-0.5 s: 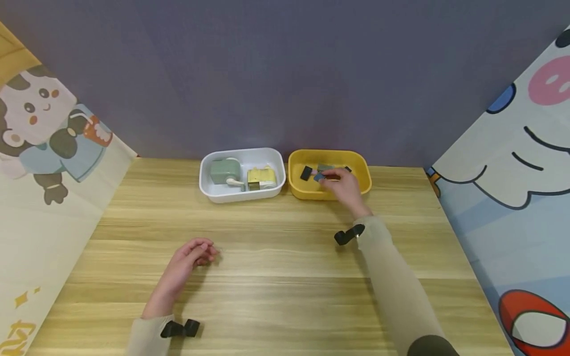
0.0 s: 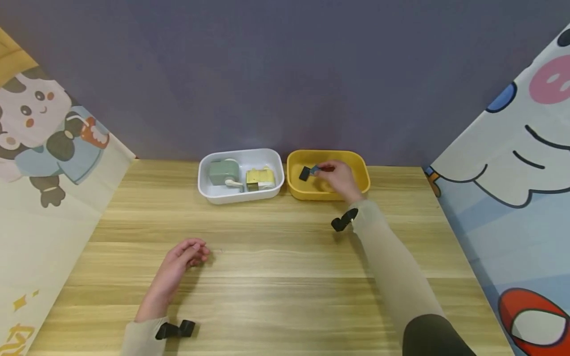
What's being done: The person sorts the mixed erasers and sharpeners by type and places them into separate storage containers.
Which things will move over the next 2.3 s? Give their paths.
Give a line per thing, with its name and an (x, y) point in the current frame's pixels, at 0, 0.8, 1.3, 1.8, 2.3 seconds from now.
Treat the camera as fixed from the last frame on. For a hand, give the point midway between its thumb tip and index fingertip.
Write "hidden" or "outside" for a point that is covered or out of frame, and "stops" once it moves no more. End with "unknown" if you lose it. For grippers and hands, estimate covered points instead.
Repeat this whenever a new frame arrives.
small blue eraser: (313, 170) (305, 164) (302, 170) stops
right hand: (318, 170) (308, 163) (306, 167) (308, 165) (314, 162)

